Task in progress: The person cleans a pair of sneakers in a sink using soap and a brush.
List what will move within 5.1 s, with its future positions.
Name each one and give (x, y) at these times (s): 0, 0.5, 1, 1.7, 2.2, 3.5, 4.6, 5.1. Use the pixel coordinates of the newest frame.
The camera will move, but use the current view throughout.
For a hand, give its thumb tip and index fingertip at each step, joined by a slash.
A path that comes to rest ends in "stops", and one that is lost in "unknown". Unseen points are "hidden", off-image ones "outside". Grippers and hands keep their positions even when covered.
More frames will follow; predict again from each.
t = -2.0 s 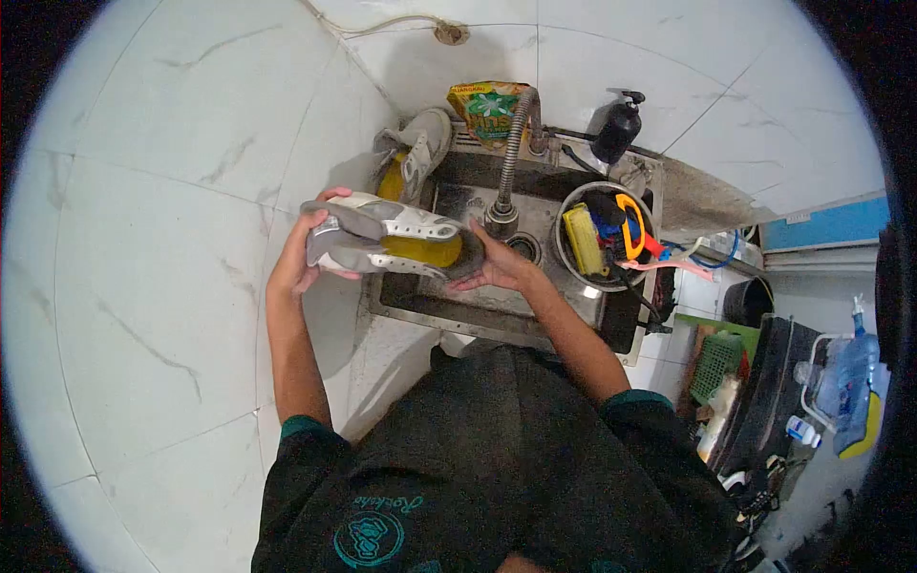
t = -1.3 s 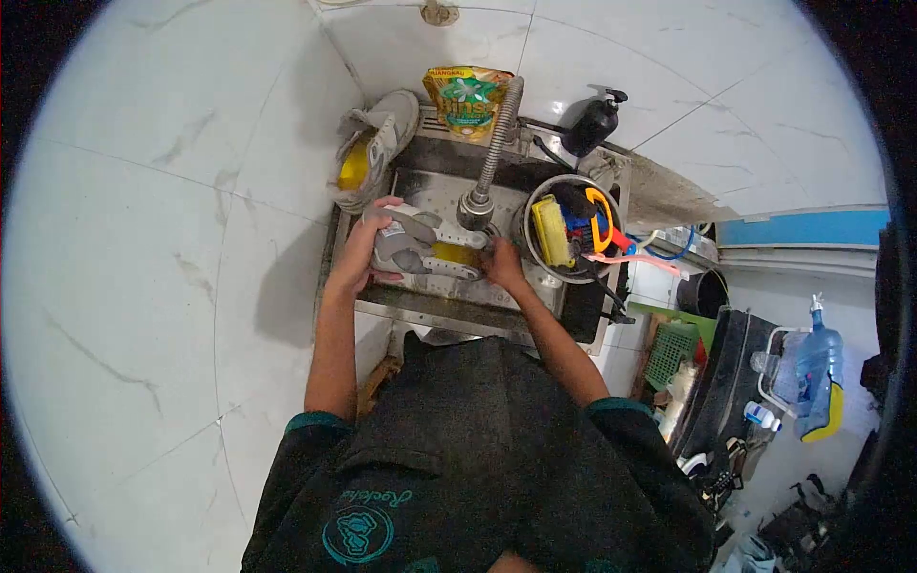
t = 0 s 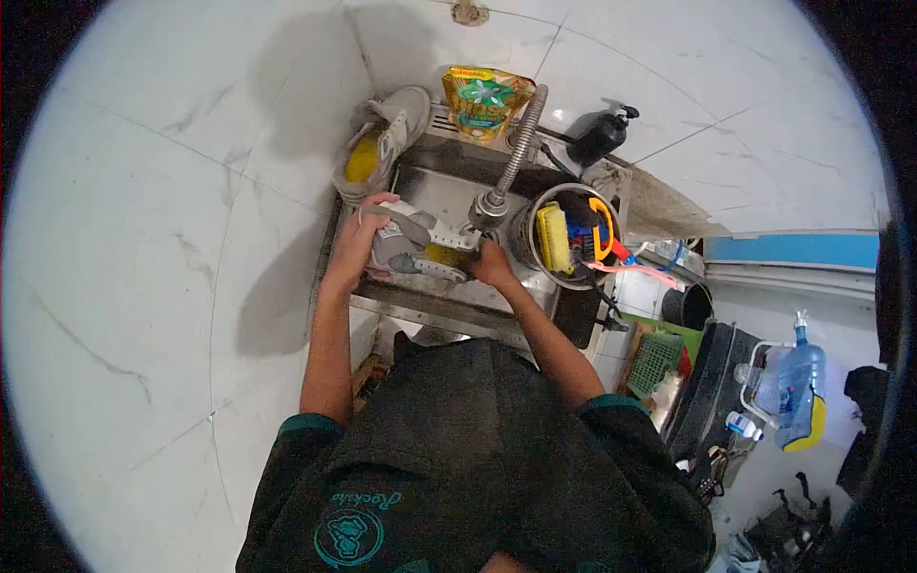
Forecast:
white and grey sneaker: (418, 244) (420, 244) (405, 237) (420, 257) (336, 232) (362, 106) (405, 140) (387, 213)
left hand: (382, 218)/(395, 202) (381, 220)/(394, 202) (367, 246)/(372, 211) (372, 341)/(380, 302) (240, 366)/(214, 284) (127, 107)/(207, 37) (271, 56)/(348, 26) (223, 185)/(291, 141)
right hand: (466, 256)/(473, 245) (468, 257)/(477, 245) (484, 236)/(472, 236) (462, 268)/(455, 268) (423, 109)/(377, 133) (538, 73)/(475, 101) (500, 156)/(490, 114) (513, 252)/(517, 193)

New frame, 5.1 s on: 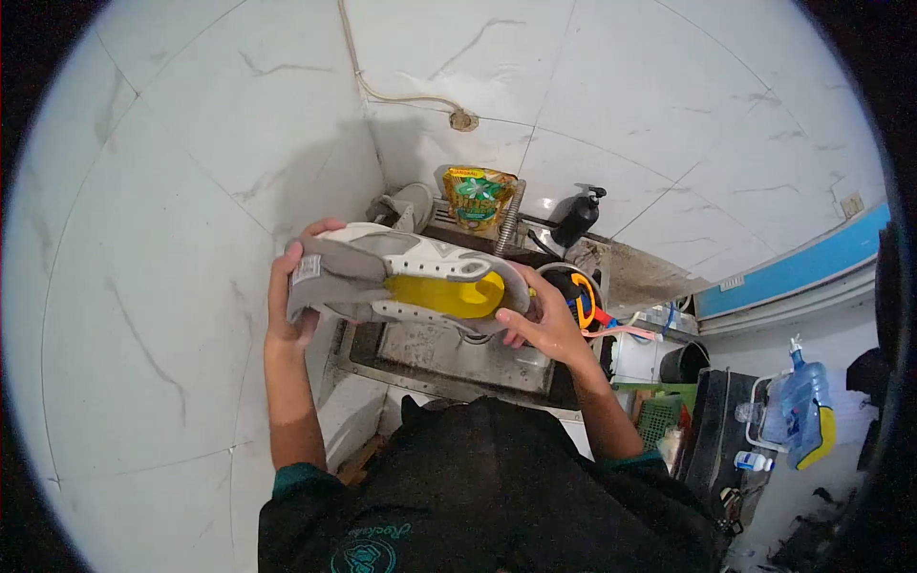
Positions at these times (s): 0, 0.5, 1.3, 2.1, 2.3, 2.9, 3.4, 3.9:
white and grey sneaker: (407, 281) (419, 298) (429, 256) (427, 275) (403, 328) (441, 302) (454, 309) (453, 308)
left hand: (294, 245)/(337, 222) (346, 372)/(364, 307) (381, 379)/(406, 332) (339, 299)/(326, 199) (328, 344)/(338, 285) (428, 268)/(417, 260) (451, 265)/(438, 267) (462, 260)/(449, 264)
right hand: (500, 312)/(502, 268) (548, 217)/(511, 220) (550, 171)/(509, 167) (556, 235)/(521, 244) (495, 285)/(459, 304) (467, 296)/(448, 321) (477, 308)/(457, 329) (481, 310)/(457, 331)

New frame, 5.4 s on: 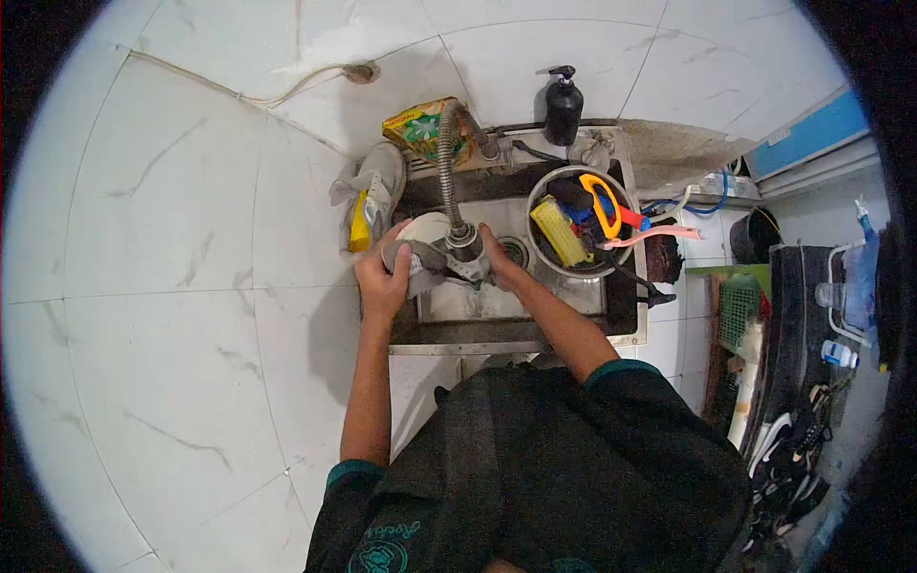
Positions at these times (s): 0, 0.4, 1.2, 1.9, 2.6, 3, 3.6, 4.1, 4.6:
white and grey sneaker: (434, 252) (431, 257) (437, 252) (434, 266) (455, 284) (449, 288) (427, 283) (420, 290) (418, 299)
left hand: (407, 246)/(405, 227) (381, 247)/(380, 246) (399, 266)/(392, 249) (384, 272)/(383, 262) (391, 254)/(405, 266) (386, 255)/(398, 267) (389, 293)/(386, 276) (389, 336)/(381, 307) (385, 345)/(382, 315)
right hand: (483, 222)/(478, 238) (485, 243)/(480, 248) (477, 254)/(469, 255) (486, 263)/(494, 255) (498, 276)/(502, 269) (501, 284)/(504, 275) (490, 262)/(480, 279) (453, 243)/(445, 233) (458, 250)/(455, 236)

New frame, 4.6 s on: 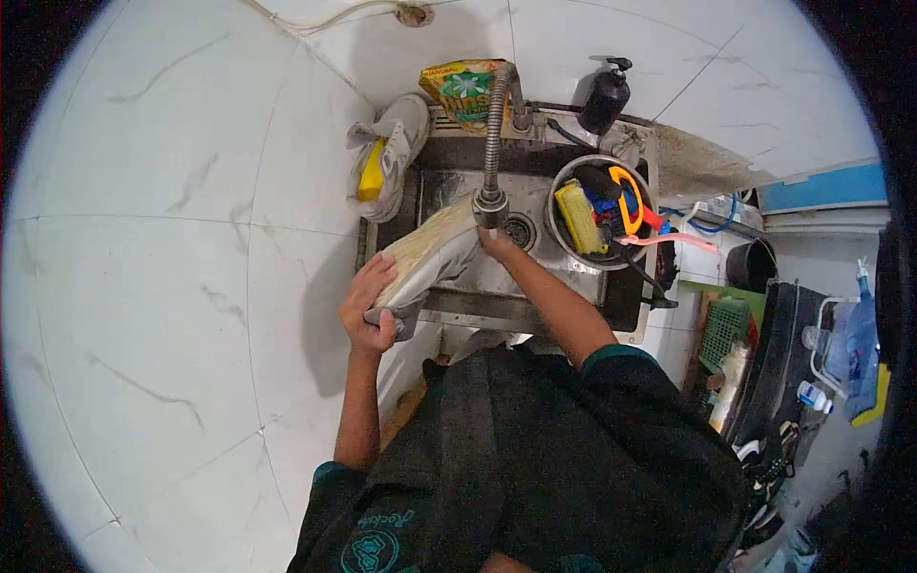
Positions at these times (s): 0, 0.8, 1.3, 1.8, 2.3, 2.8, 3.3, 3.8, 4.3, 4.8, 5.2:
white and grey sneaker: (427, 261) (494, 233) (529, 235) (526, 241) (496, 245) (485, 241) (505, 250) (468, 227) (444, 219) (436, 211) (435, 217)
left hand: (391, 305)/(392, 271) (475, 251)/(469, 244) (510, 241)/(495, 241) (505, 238)/(489, 250) (491, 248)/(470, 234) (473, 258)/(458, 243) (476, 263)/(469, 255) (461, 251)/(443, 238) (457, 260)/(436, 244) (436, 240)/(406, 223) (446, 243)/(414, 226)
right hand: (472, 216)/(470, 202) (557, 236)/(532, 235) (584, 253)/(560, 254) (581, 262)/(557, 257) (540, 249)/(518, 262) (517, 252)/(521, 264) (527, 265)/(535, 281) (524, 234)/(502, 244) (508, 203)/(492, 201) (511, 188)/(492, 178) (514, 191)/(499, 203)

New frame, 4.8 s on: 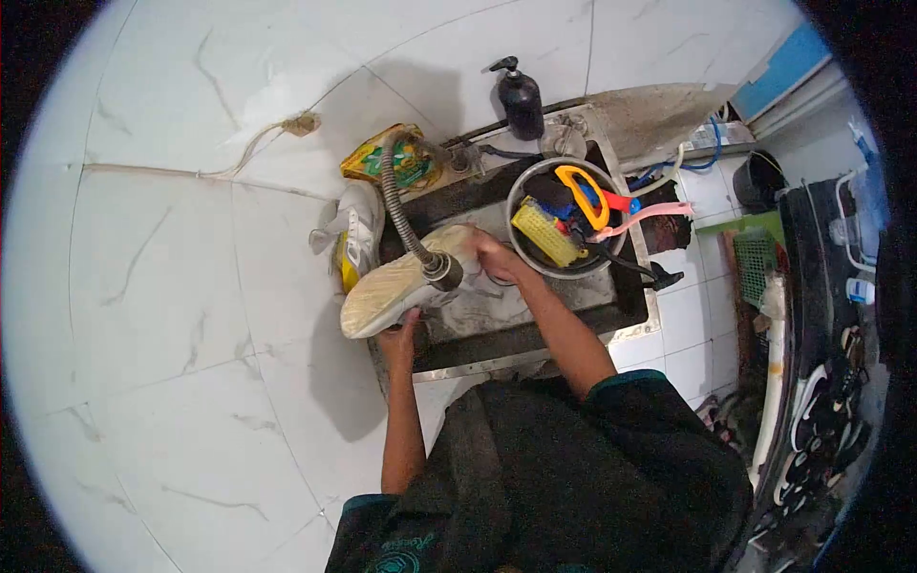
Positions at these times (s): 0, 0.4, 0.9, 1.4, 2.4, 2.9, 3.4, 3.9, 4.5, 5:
white and grey sneaker: (408, 284) (412, 287) (396, 293) (430, 272) (491, 282) (500, 275) (505, 281) (512, 280) (505, 284) (511, 279)
left hand: (417, 310)/(390, 301) (427, 310)/(396, 302) (408, 320)/(391, 312) (402, 301)/(413, 264) (487, 286)/(507, 271) (442, 272)/(470, 267) (431, 261)/(466, 249) (445, 257)/(482, 260) (458, 279)/(476, 285) (461, 276)/(484, 287)
right hand: (465, 235)/(449, 230) (477, 232)/(471, 247) (461, 244)/(459, 251) (500, 262)/(499, 249) (512, 317)/(535, 292) (521, 296)/(542, 276) (528, 315)/(554, 276) (537, 320)/(563, 277) (540, 304)/(552, 291) (546, 300)/(557, 289)

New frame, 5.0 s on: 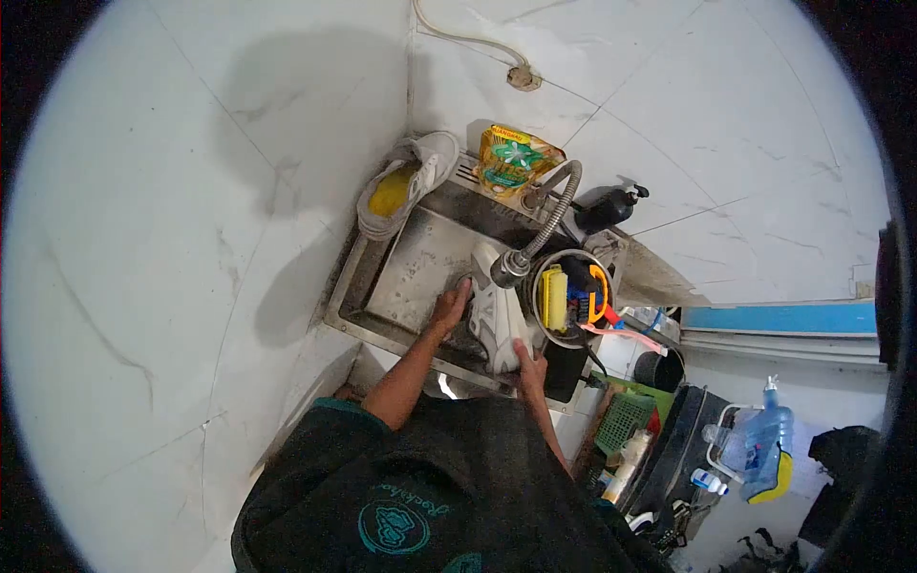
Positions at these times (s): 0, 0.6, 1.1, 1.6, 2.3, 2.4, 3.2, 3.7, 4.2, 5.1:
white and grey sneaker: (496, 309) (501, 300) (483, 286) (460, 274) (411, 268) (400, 266) (387, 257) (374, 250) (365, 237) (391, 254)
left hand: (465, 278)/(462, 298) (467, 273)/(464, 293) (450, 249)/(463, 255) (439, 263)/(438, 253) (438, 286)/(399, 264) (428, 288)/(388, 268) (374, 298)/(360, 260) (374, 307)/(358, 271) (353, 290)/(345, 261) (414, 313)/(407, 279)
right hand: (516, 343)/(518, 340) (520, 334)/(520, 332) (491, 329)/(524, 310) (518, 311)/(506, 298) (483, 267)/(464, 259) (453, 255)/(446, 256) (479, 229)/(441, 221) (460, 221)/(430, 199) (458, 215)/(422, 200) (457, 214)/(428, 197)

